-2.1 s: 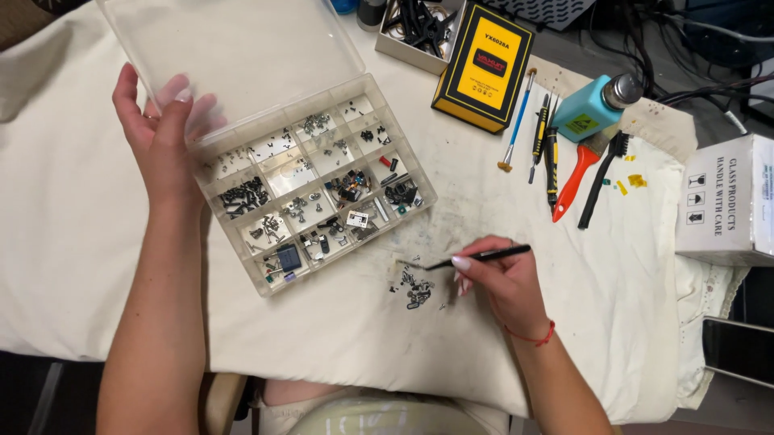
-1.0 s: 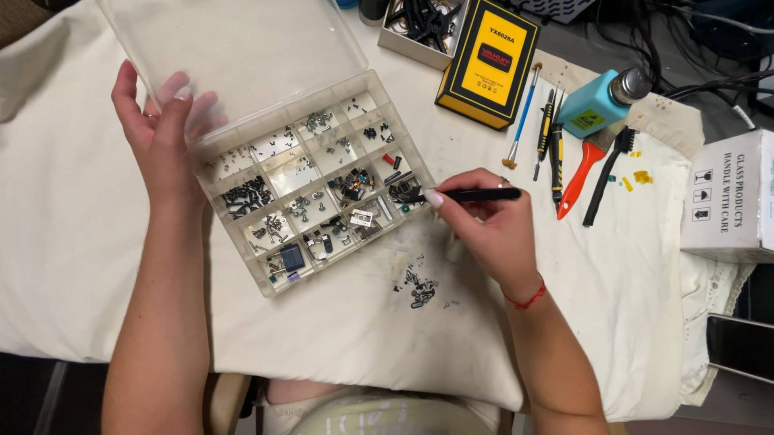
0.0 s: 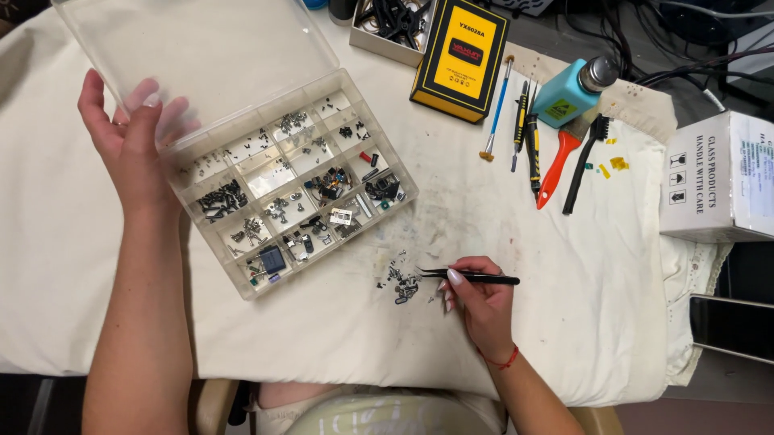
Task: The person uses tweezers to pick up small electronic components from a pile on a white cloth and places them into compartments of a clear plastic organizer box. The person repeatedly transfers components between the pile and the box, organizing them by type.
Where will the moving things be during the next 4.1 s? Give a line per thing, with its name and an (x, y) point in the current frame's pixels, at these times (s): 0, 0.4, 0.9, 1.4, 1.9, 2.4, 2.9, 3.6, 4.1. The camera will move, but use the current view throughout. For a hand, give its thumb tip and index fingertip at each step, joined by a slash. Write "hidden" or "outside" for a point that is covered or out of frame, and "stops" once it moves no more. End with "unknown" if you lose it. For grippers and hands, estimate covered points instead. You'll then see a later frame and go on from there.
black tweezers: (469, 277) (469, 278) (469, 291) (466, 291) (468, 294) (462, 284) (354, 244) (347, 244) (472, 268)
right hand: (453, 275)/(453, 271) (445, 280)/(451, 270) (445, 295)/(453, 287) (446, 294)/(453, 289) (446, 297)/(454, 290) (437, 287)/(443, 280) (330, 251)/(334, 243) (326, 254)/(328, 240) (445, 269)/(453, 265)

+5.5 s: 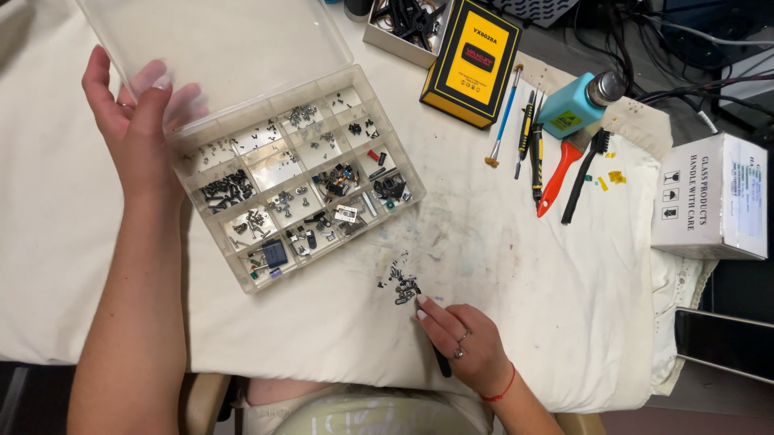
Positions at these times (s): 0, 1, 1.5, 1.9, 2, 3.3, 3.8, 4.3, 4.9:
black tweezers: (439, 352) (306, 180) (238, 164) (233, 166) (242, 164) (453, 261) (456, 259) (437, 236) (377, 122)
tiny silver component: hidden hidden hidden hidden hidden (405, 255) (407, 254) (376, 233) (319, 119)
right hand: (424, 317)/(424, 316) (277, 198)/(289, 188) (222, 188)/(240, 186) (220, 192)/(231, 186) (221, 188)/(235, 179) (433, 267)/(437, 256) (436, 266)/(441, 255) (411, 244)/(420, 234) (348, 127)/(356, 117)

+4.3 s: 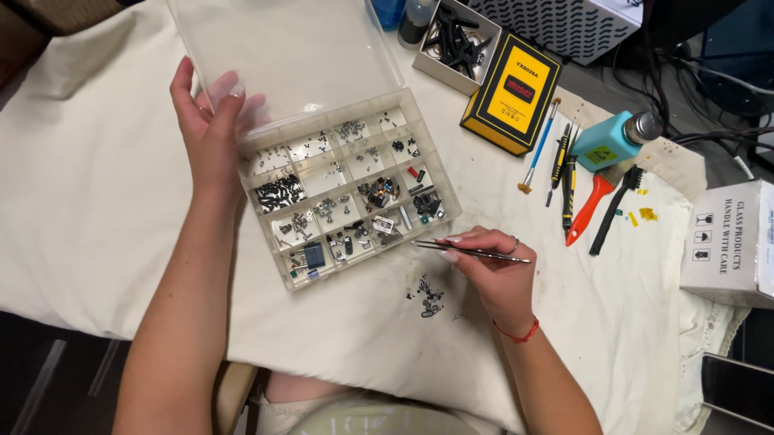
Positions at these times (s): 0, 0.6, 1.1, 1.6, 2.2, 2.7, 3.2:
black tweezers: (472, 251) (427, 139) (388, 174) (364, 204) (489, 287) (488, 309) (487, 308)
tiny silver component: (414, 243) (372, 132) (340, 195) hidden hidden hidden hidden
right hand: (446, 256)/(456, 247) (398, 142)/(407, 133) (360, 190)/(363, 180) (347, 210)/(350, 205) (463, 293)/(471, 280) (464, 312)/(470, 303) (467, 310)/(471, 303)

